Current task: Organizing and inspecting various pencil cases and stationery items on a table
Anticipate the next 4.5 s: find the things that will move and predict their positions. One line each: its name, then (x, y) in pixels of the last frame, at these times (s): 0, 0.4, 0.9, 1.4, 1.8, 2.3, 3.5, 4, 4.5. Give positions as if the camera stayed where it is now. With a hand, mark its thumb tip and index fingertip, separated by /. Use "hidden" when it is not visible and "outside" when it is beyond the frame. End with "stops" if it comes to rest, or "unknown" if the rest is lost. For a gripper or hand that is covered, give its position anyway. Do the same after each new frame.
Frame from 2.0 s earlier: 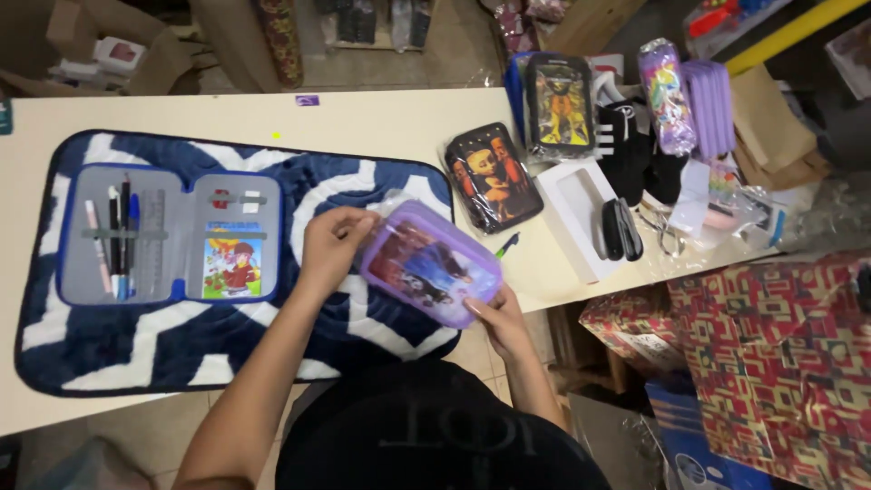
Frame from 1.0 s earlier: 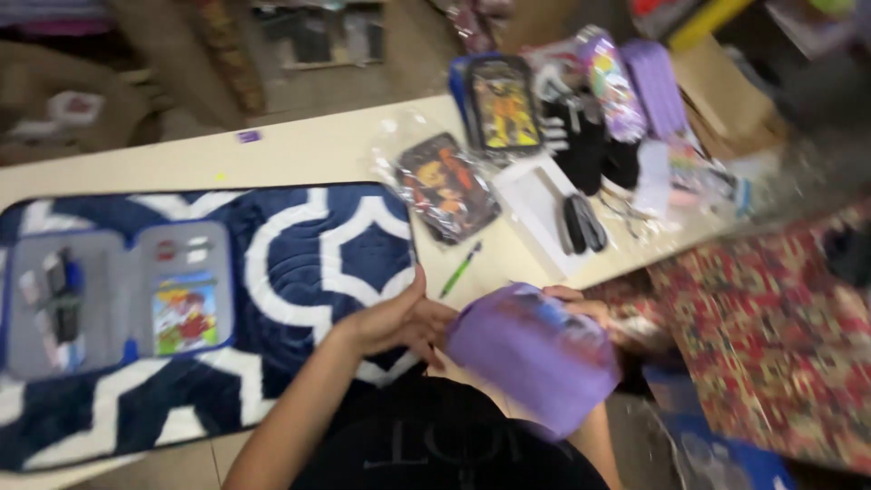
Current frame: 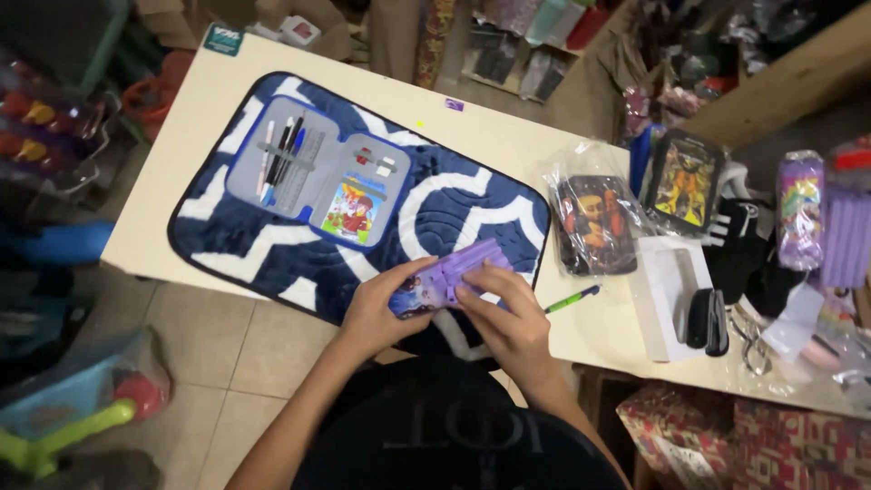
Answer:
purple Frozen pencil case: (452, 278) (476, 294) (449, 247) (486, 262) (472, 265) (468, 267) (469, 258) (473, 264) (464, 254)
Angry Birds notepad: hidden hidden hidden hidden (506, 269) (506, 269) (509, 264) (520, 243) (514, 292)
left hand: (437, 318)/(435, 258) (457, 332)/(453, 283) (446, 304)/(410, 258) (460, 259)/(451, 246) (438, 239)/(439, 237) (424, 258)/(427, 249) (437, 255)/(449, 247) (432, 259)/(451, 255) (386, 220)/(405, 211)
right hand: (458, 301)/(455, 293) (547, 266)/(549, 275) (430, 327)/(415, 315) (522, 326)/(537, 302) (443, 351)/(428, 322) (439, 360)/(430, 331) (534, 250)/(539, 242) (551, 236)/(551, 225) (528, 259)/(513, 255)

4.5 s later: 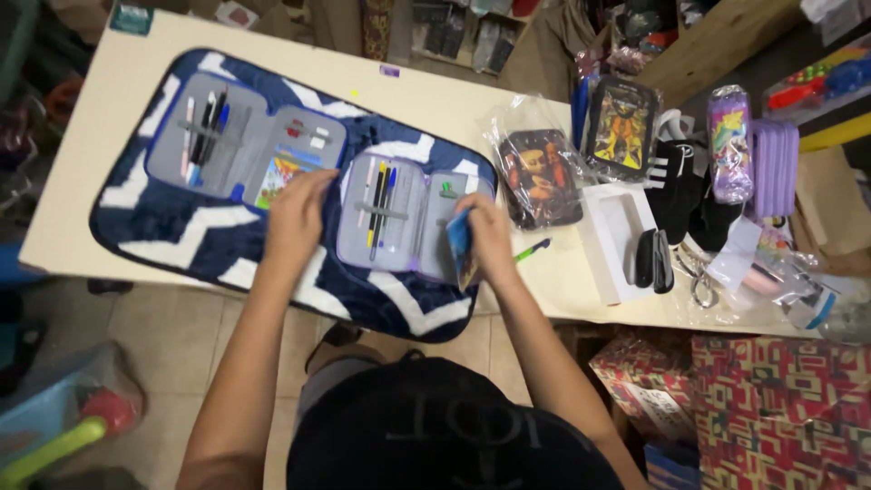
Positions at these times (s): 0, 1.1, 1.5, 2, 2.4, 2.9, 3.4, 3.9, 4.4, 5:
Angry Birds notepad: (461, 248) (316, 217) (308, 219) (307, 199) (419, 146) (506, 246) (525, 230) (521, 207) (520, 203) (499, 228)
colorful cartoon character notepad: (282, 177) (282, 177) (281, 196) (275, 176) (401, 84) (474, 188) (472, 198) (467, 206) (464, 208) (455, 237)
left hand: (321, 186)/(338, 175) (248, 167)/(266, 149) (252, 165)/(266, 150) (246, 159)/(264, 143) (251, 164)/(271, 146) (395, 222)/(402, 221) (461, 229)/(454, 224) (457, 219)/(444, 219) (454, 213)/(445, 219) (457, 220)/(442, 217)
right hand: (471, 212)/(455, 210) (294, 164)/(298, 156) (283, 164)/(295, 157) (292, 136)/(291, 131) (438, 75)/(440, 60) (493, 192)/(500, 163) (488, 191)/(489, 168) (469, 190)/(456, 182) (466, 194)/(457, 191) (458, 217)/(450, 211)

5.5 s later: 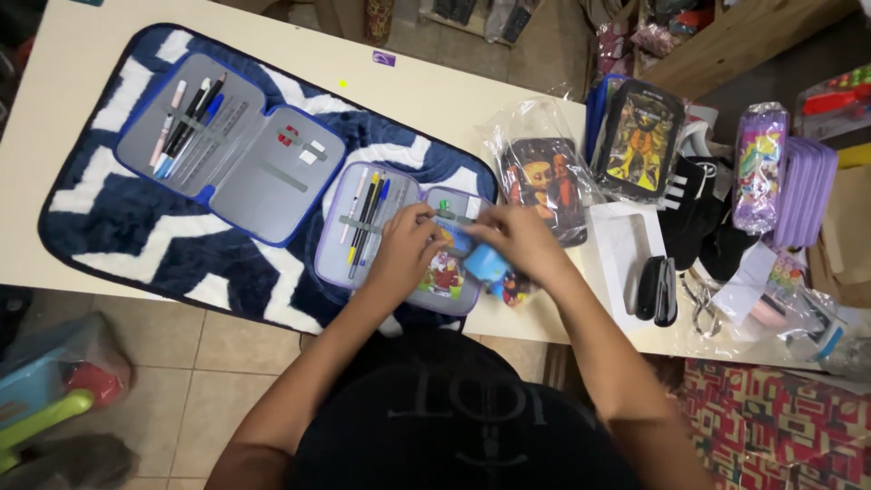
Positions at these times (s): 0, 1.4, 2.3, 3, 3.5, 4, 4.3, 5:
Angry Birds notepad: (498, 274) (308, 160) (288, 162) (269, 193) (276, 196) (275, 190) stops
red pencil sharpener: (287, 136) (287, 136) (287, 136) (287, 136) (294, 138) (301, 139) (322, 133) (486, 220)
left hand: (448, 242)/(436, 240) (274, 179)/(267, 170) (265, 158)/(254, 159) (270, 167)/(261, 164) (265, 201)/(243, 189) (257, 226)/(261, 179) (256, 225)/(267, 177) (440, 208)/(445, 207)
right hand: (465, 236)/(470, 233) (323, 157)/(316, 147) (302, 141)/(308, 128) (292, 172)/(291, 163) (280, 150)/(291, 134) (289, 142)/(298, 132) (308, 136)/(317, 126) (488, 222)/(500, 215)

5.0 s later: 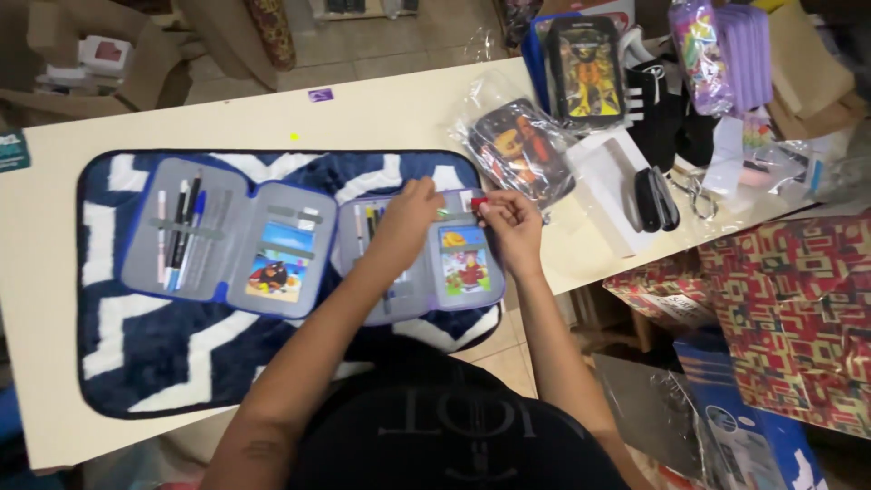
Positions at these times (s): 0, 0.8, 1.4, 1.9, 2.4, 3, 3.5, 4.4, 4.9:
red pencil sharpener: (479, 204) hidden hidden (494, 192) (492, 197) (480, 206) (449, 199) (450, 211) hidden
green pencil sharpener: (441, 212) hidden hidden hidden hidden hidden hidden hidden (417, 228)
left hand: (435, 213)/(439, 210) (459, 211)/(457, 206) (468, 213)/(461, 206) (472, 213)/(468, 215) (471, 207)/(464, 211) (452, 216)/(449, 217) (449, 212)/(445, 212) (450, 211)/(443, 212) (385, 205)/(420, 198)
right hand: (483, 206)/(490, 194) (476, 203)/(472, 197) (473, 208)/(460, 193) (477, 197)/(480, 187) (474, 203)/(469, 194) (473, 210)/(472, 200) (454, 201)/(443, 193) (453, 212)/(448, 205) (437, 217)/(436, 205)

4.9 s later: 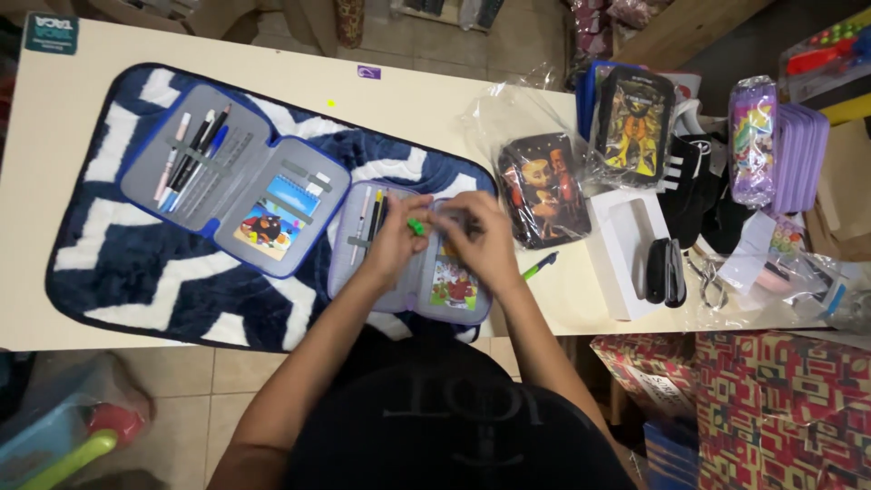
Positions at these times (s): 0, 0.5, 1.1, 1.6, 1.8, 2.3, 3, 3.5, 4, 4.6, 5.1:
blue Cars pencil case: (235, 178) (235, 178) (235, 178) (235, 178) (235, 178) (259, 188) (285, 206) (281, 157) (279, 169) (312, 204) (305, 200)
green pencil sharpener: (416, 226) (379, 208) (311, 163) (292, 166) (289, 167) (282, 169) hidden hidden hidden hidden hidden
left hand: (391, 193)/(430, 198) (342, 198)/(350, 185) (300, 170)/(294, 171) (281, 161)/(281, 166) (282, 162)/(281, 167) (137, 134)/(141, 144) (271, 224)/(257, 181) (239, 156)/(236, 147) (256, 191)/(206, 159) (282, 229)/(257, 189) (274, 223)/(255, 186)
right hand: (437, 220)/(440, 207) (375, 219)/(378, 200) (318, 166)/(322, 145) (302, 161)/(303, 150) (303, 168)/(303, 159) (337, 211)/(337, 211) (303, 261)/(302, 231) (281, 263)/(296, 232) (289, 259)/(280, 270) (341, 281)/(339, 291) (343, 298)/(346, 311)

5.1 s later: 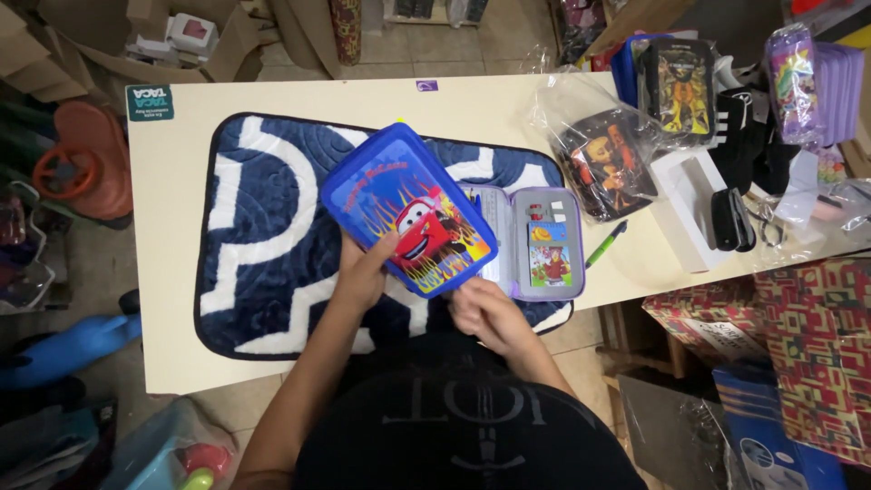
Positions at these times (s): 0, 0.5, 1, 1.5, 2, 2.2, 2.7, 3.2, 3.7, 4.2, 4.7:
purple Frozen pencil case: (514, 242) (514, 242) (514, 242) (512, 246) (550, 244) (545, 244) (493, 214) (469, 216) (448, 213) (482, 256) (553, 280)
blue Cars pencil case: (410, 210) (469, 284) (380, 277) (344, 246) stops
left hand: (398, 233)/(369, 204) (444, 331)/(434, 240) (396, 303)/(376, 224) (458, 246)/(434, 227) (515, 256)/(482, 231) (504, 236)/(481, 233) (463, 231)/(441, 217) (451, 241)/(419, 224) (436, 234)/(398, 222) (468, 275)/(445, 234) (533, 299)/(530, 225)
right hand: (464, 291)/(469, 303) (545, 276)/(555, 301) (484, 296)/(478, 295) (576, 266)/(577, 263) (586, 268)/(567, 263) (572, 267)/(558, 258) (540, 267)/(513, 272) (503, 282)/(501, 284) (491, 288)/(488, 291) (551, 234)/(547, 236) (585, 197)/(556, 171)

